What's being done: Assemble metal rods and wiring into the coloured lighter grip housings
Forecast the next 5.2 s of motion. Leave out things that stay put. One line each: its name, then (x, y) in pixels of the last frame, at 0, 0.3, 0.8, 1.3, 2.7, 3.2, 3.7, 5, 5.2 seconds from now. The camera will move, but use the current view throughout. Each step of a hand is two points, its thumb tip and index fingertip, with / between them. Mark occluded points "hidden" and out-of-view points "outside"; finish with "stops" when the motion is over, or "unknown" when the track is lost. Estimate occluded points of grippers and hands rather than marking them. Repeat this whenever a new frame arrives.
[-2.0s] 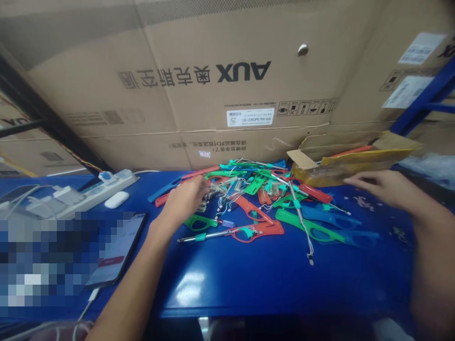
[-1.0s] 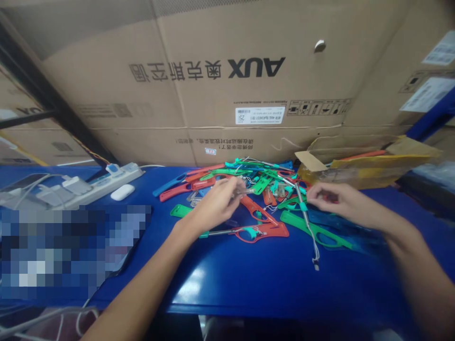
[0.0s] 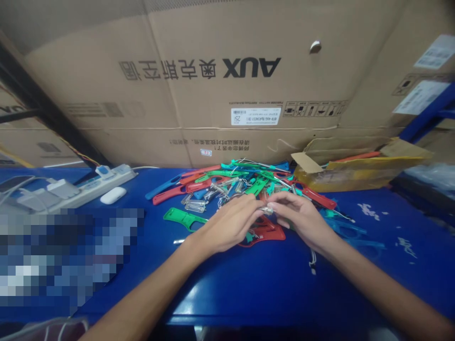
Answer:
small clear fuel canister: (266, 209) (263, 204) (264, 206) (262, 209) (282, 218) (276, 206) (270, 231) (272, 227) (272, 227)
left hand: (263, 214)/(268, 210) (259, 209)/(266, 206) (257, 210)/(263, 207) (257, 211)/(262, 210) (269, 218)/(284, 209) (270, 214)/(279, 192) (255, 230)/(255, 230) stops
right hand: (270, 205)/(267, 203) (273, 202)/(271, 200) (271, 204)/(269, 206) (270, 208)/(270, 214) (267, 221)/(255, 203) (270, 216)/(267, 221) (272, 239)/(267, 236) (270, 234)/(265, 232) (269, 234)/(265, 232)

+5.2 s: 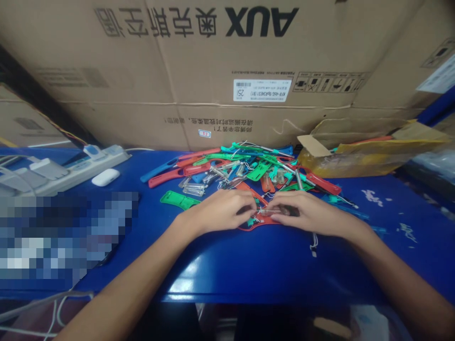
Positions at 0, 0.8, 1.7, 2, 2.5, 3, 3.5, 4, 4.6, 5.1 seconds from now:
small clear fuel canister: (274, 211) (273, 212) (271, 212) (269, 211) (270, 211) (269, 212) (270, 212) (270, 215) (271, 218) (272, 221)
left hand: (253, 212)/(255, 216) (253, 212)/(253, 217) (253, 211)/(254, 215) (253, 212)/(254, 217) (252, 211)/(255, 218) (252, 211)/(256, 219) (239, 224)/(237, 217) (236, 231)/(241, 224) (237, 229)/(243, 224) (241, 228)/(246, 226)
right hand: (270, 218)/(266, 217) (270, 218)/(265, 216) (268, 218)/(263, 216) (268, 218)/(260, 215) (270, 217)/(257, 211) (267, 218)/(256, 214) (269, 218)/(262, 213) (270, 221)/(264, 219) (269, 224)/(265, 223) (270, 226)/(266, 222)

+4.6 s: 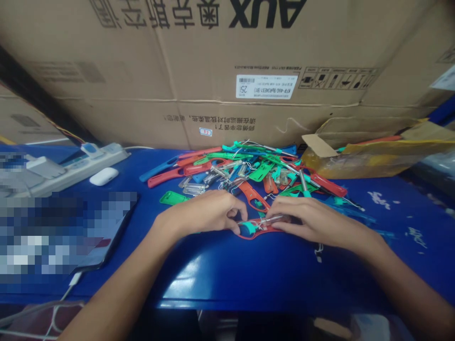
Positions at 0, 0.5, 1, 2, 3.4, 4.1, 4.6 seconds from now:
left hand: (239, 232)/(245, 226) (243, 231)/(248, 228) (240, 228)/(249, 226) (241, 227)/(244, 216) (242, 227)/(242, 220) (244, 227)/(243, 224) (246, 227)/(246, 224)
right hand: (273, 227)/(268, 226) (274, 229)/(269, 224) (272, 228)/(262, 229) (278, 225)/(266, 220) (269, 224)/(256, 221) (263, 229)/(254, 227) (264, 231)/(248, 223)

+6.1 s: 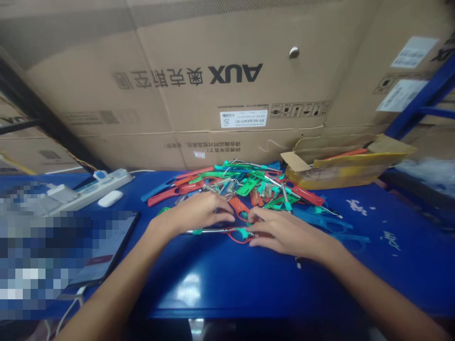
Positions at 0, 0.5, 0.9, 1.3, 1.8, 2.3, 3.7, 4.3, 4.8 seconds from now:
red housing cover half: (240, 208) (247, 214) (251, 200) (251, 204) (252, 227) (251, 223) (251, 238) stops
left hand: (234, 221)/(235, 222) (241, 221)/(241, 220) (244, 211)/(245, 211) (247, 218)/(240, 191) (231, 229)/(232, 225) (226, 225)/(226, 223) (226, 236)/(229, 238) stops
right hand: (251, 246)/(246, 238) (261, 218)/(254, 217) (263, 206)/(257, 184) (251, 223)/(248, 203) (260, 235)/(257, 223) (263, 233)/(259, 221) (261, 247)/(263, 240) stops

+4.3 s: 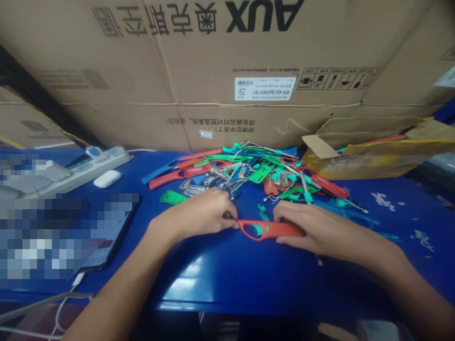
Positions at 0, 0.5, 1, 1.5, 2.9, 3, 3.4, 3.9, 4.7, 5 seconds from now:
red lighter housing with metal rod: (259, 231) (260, 231) (260, 229) (260, 230) (261, 217) (260, 212) (265, 199) (269, 189) (284, 164) (261, 182)
red housing cover half: (266, 228) (267, 229) (267, 228) (267, 228) (264, 214) (263, 209) (268, 197) (272, 187) (288, 173) (267, 194)
left hand: (239, 226)/(239, 226) (240, 226)/(240, 226) (240, 225)/(239, 227) (240, 225)/(239, 227) (237, 220)/(231, 224) (240, 218)/(235, 218) (250, 199)/(247, 197) (245, 189)/(248, 181) (279, 215)/(269, 208) (256, 177)/(279, 178)
right hand: (278, 240)/(282, 232) (281, 241)/(279, 229) (280, 238)/(278, 229) (279, 240)/(274, 226) (276, 218)/(277, 215) (274, 213)/(276, 209) (279, 208)/(279, 202) (289, 201)/(282, 190) (299, 182)/(296, 212) (276, 210)/(277, 245)

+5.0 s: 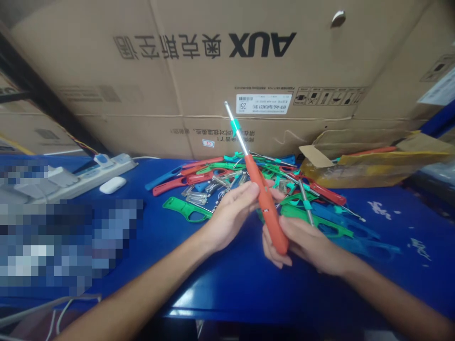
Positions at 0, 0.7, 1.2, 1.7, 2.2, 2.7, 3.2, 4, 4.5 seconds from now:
red lighter housing with metal rod: (260, 189) (279, 204) (281, 208) (276, 214) (274, 210) (271, 219) (285, 212) (281, 213) (294, 188)
red housing cover half: (266, 201) (273, 209) (275, 213) (270, 218) (270, 214) (264, 228) (277, 219) (276, 220) (296, 200)
left hand: (256, 185)/(277, 186) (291, 231)/(290, 224) (288, 233)/(286, 226) (287, 232)/(287, 226) (289, 226)/(283, 233) (289, 224)/(285, 241) (301, 245)/(286, 223) (298, 233)/(283, 244) (295, 249)/(281, 244)
right hand: (274, 216)/(276, 250) (330, 170)/(302, 168) (315, 182)/(310, 186) (294, 202)/(292, 205) (283, 201)/(283, 207) (292, 194)/(281, 198) (298, 188)/(298, 195) (295, 201)/(286, 207) (299, 187)/(293, 199)

